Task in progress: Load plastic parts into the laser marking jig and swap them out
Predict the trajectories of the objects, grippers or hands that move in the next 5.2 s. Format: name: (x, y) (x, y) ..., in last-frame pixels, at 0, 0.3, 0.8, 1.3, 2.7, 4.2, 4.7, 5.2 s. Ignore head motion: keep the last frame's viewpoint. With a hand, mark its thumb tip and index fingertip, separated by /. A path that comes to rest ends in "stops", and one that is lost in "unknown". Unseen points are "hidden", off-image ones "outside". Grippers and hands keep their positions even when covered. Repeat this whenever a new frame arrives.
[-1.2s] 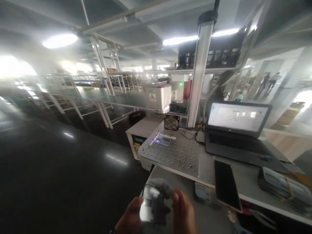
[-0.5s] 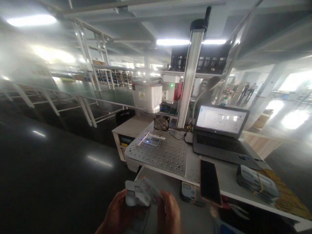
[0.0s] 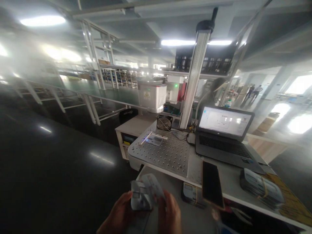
stack of grey plastic panels: (140, 197) (139, 197) (136, 194) (138, 196) (136, 198) hidden (113, 195) (113, 192)
grey plastic panel: (155, 189) (154, 188) (160, 187) (150, 188) (155, 189) (149, 166) (154, 143) (153, 140)
left hand: (136, 190)/(145, 187) (135, 190)/(144, 188) (130, 191)/(141, 179) (132, 197)/(141, 180) (133, 199)/(143, 181) unknown
right hand: (162, 200)/(159, 195) (162, 199)/(159, 191) (163, 200)/(168, 186) (154, 204)/(155, 188) (161, 200)/(165, 184) (161, 152)/(157, 152) (158, 148)/(157, 145) (156, 145)/(154, 142)

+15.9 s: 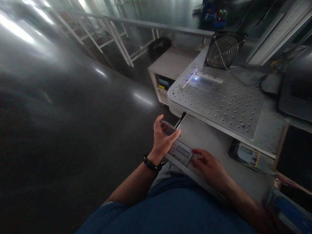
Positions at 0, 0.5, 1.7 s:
right hand: (196, 158)/(193, 151) (193, 155)/(189, 148) (223, 162)/(217, 156)

